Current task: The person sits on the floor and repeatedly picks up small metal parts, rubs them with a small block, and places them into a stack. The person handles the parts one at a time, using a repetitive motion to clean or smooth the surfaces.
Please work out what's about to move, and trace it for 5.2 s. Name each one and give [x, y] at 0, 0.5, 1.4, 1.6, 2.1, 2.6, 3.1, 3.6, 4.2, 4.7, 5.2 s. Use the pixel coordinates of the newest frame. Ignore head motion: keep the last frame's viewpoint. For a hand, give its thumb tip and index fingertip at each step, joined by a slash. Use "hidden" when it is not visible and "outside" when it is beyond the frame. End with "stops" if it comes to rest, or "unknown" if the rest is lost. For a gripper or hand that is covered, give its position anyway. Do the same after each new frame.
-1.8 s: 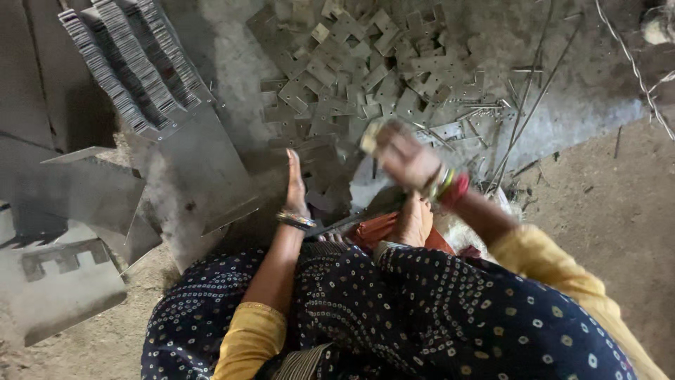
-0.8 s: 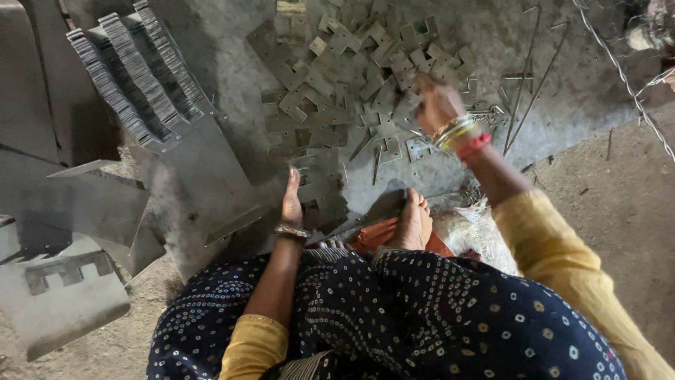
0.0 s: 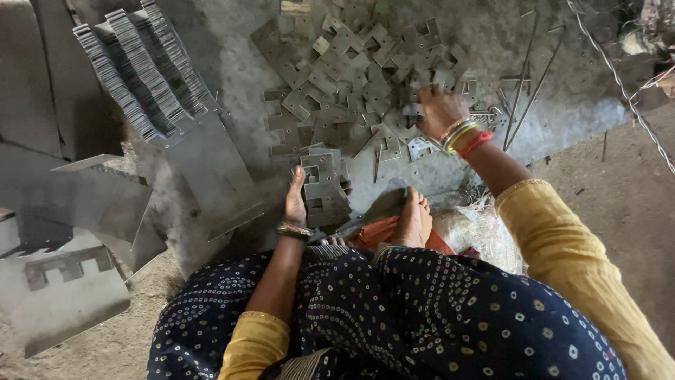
small dark block: [416, 108] [428, 107] [431, 112] [431, 113] [419, 111] [407, 109] [414, 115] hidden hidden [381, 139] [379, 144]
left hand: [296, 175]/[308, 166] [302, 175]/[314, 168] [293, 174]/[308, 169] [296, 175]/[305, 166] [292, 177]/[297, 164] [292, 178]/[306, 170] [292, 185]/[299, 170] [318, 181]/[336, 181] [312, 179]/[323, 176] [297, 174]/[320, 169] [304, 179]/[313, 174]
right hand: [422, 122]/[428, 95] [422, 124]/[434, 99] [441, 113]/[432, 90] [419, 123]/[418, 112] [389, 123]/[403, 104] [395, 121]/[410, 107] [410, 121]/[410, 99] [441, 82]/[454, 77] [457, 110]/[459, 103] [391, 146]/[386, 143] [483, 128]/[491, 121]

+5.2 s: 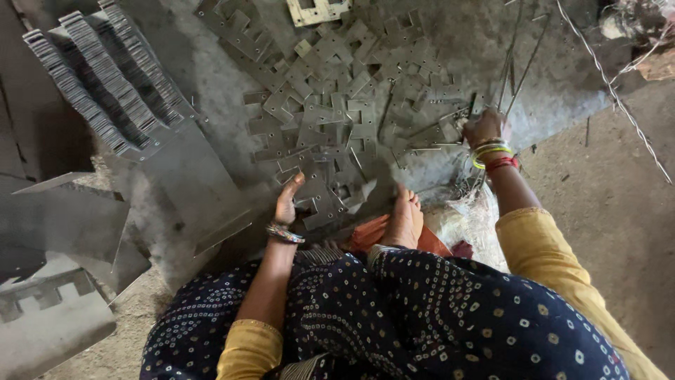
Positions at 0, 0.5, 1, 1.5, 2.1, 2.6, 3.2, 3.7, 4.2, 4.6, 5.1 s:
first bunch of E-shaped metal plates: [320, 195] [312, 194] [318, 187] [315, 188] [304, 199] [311, 200] [293, 187] [290, 190] [259, 181] [241, 164] [239, 167]
small dark block: [366, 141] [364, 146] [361, 150] hidden hidden [239, 112] [314, 142] [315, 120] [280, 195] [283, 158] hidden
left hand: [293, 179]/[302, 173] [279, 179]/[287, 166] [288, 174]/[311, 172] [301, 186]/[313, 181] [291, 181]/[304, 172] [296, 177]/[310, 171] [287, 188]/[298, 176] [267, 182]/[284, 174] [233, 182]/[261, 168] [241, 169]/[232, 149] [234, 194]/[227, 167]
right hand: [471, 121]/[479, 114] [465, 120]/[479, 116] [375, 149]/[366, 150] [415, 120]/[395, 113] [362, 103]/[360, 94] [241, 141]/[225, 102] [306, 144]/[310, 139] [302, 138]/[299, 125] [298, 209]/[278, 210] [294, 170]/[277, 153] [257, 179]/[236, 137]

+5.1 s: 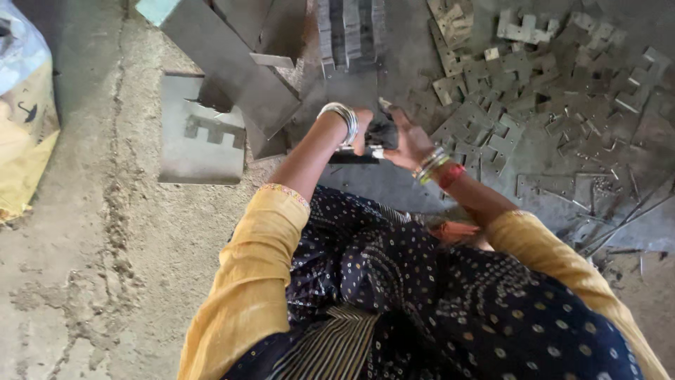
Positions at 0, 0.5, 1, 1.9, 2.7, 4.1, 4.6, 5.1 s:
first bunch of E-shaped metal plates: [371, 134] [359, 131] [365, 131] [366, 133] [371, 132] [373, 62] [374, 76] [374, 76]
left hand: [354, 154]/[358, 130] [301, 96]/[331, 90] [306, 110]/[323, 97] [359, 145]/[348, 130] [350, 159]/[352, 149] [330, 60]/[318, 52] [345, 65]/[322, 50] [420, 170]/[419, 157]
right hand: [380, 151]/[387, 107] [375, 146]/[382, 101] [369, 150]/[400, 97] [380, 150]/[376, 113] [382, 149]/[376, 112] [373, 96]/[410, 37] [398, 101]/[423, 61] [486, 168]/[499, 157]

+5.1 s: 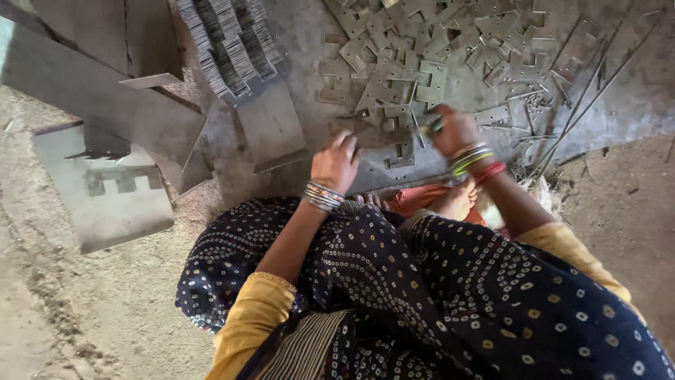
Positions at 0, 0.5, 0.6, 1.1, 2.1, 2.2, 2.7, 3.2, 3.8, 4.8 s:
second bunch of E-shaped metal plates: hidden [379, 147] [384, 146] [396, 151] [349, 154] [346, 150] [348, 159] [348, 157] [338, 149] [341, 146]
small dark block: [436, 123] [416, 132] [427, 130] [432, 138] hidden hidden hidden [427, 96] [407, 96] hidden
left hand: [359, 152]/[353, 138] [358, 156]/[356, 137] [355, 155]/[354, 130] [382, 158]/[387, 157] [356, 146]/[355, 139] [352, 144]/[351, 136] [333, 133]/[341, 128] [327, 128]/[330, 126] [301, 128]/[342, 126] [325, 132]/[349, 131]
right hand: [425, 126]/[435, 111] [402, 143]/[418, 122] [413, 139]/[422, 124] [424, 146]/[414, 131] [425, 99]/[456, 73] [433, 97]/[458, 78] [391, 108]/[363, 92] [418, 109]/[418, 92] [413, 117]/[399, 101] [400, 99]/[431, 65]

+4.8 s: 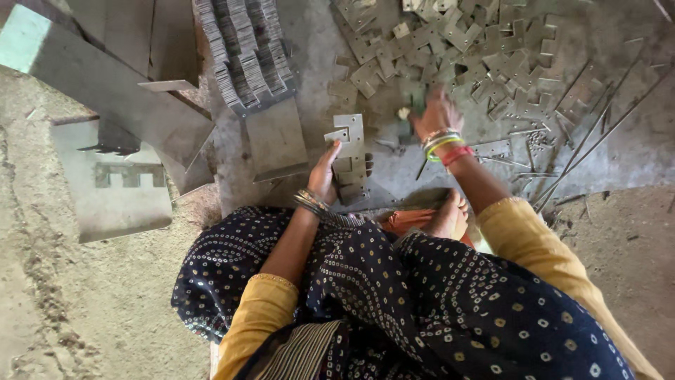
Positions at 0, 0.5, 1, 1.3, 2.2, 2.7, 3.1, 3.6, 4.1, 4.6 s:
second bunch of E-shaped metal plates: [349, 156] [354, 163] [352, 161] [344, 172] [348, 170] [345, 164] [347, 167] [350, 170] [345, 163] [343, 167]
small dark block: hidden hidden hidden hidden [403, 116] [401, 112] [399, 108] [397, 103] [410, 94] [402, 99]
left hand: [335, 141]/[358, 142] [321, 135]/[347, 135] [318, 138]/[354, 140] [313, 145]/[349, 150] [319, 139]/[360, 149] [318, 140]/[359, 150] [315, 142]/[336, 142] [322, 148]/[336, 138] [322, 140]/[352, 146] [314, 138]/[347, 138]
right hand: [408, 115]/[440, 86] [400, 156]/[398, 136] [429, 94]/[422, 71] [414, 82]/[386, 55] [411, 118]/[406, 103] [416, 109]/[411, 87] [389, 105]/[375, 80] [388, 117]/[388, 95] [400, 106]/[406, 82] [390, 119]/[363, 103]

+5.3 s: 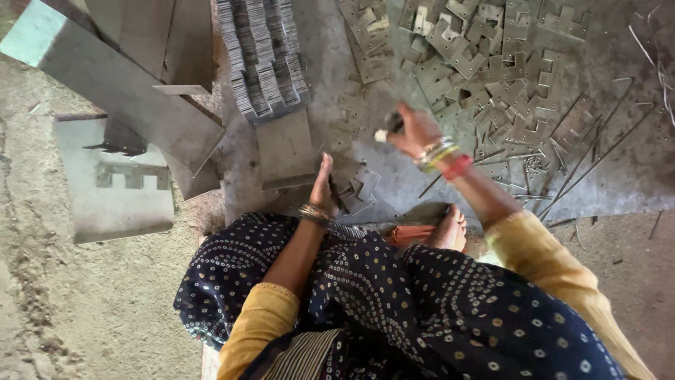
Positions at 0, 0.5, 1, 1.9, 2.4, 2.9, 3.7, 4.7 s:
second bunch of E-shaped metal plates: [350, 182] [353, 180] [350, 180] [347, 183] [356, 175] [349, 173] [368, 161] [360, 172]
small dark block: [393, 121] [408, 156] hidden hidden [426, 156] [414, 143] hidden [428, 138]
left hand: [327, 158]/[340, 154] [323, 160]/[331, 155] [312, 159]/[320, 150] [327, 159]/[356, 165] [334, 151]/[361, 153] [326, 150]/[357, 154] [346, 136]/[346, 128] [346, 148]/[368, 151]
right hand: [385, 139]/[392, 122] [412, 158]/[397, 142] [397, 158]/[415, 130] [355, 55]/[367, 21] [419, 162]/[420, 136] [415, 157]/[421, 138] [430, 155]/[437, 139] [419, 148]/[438, 120]

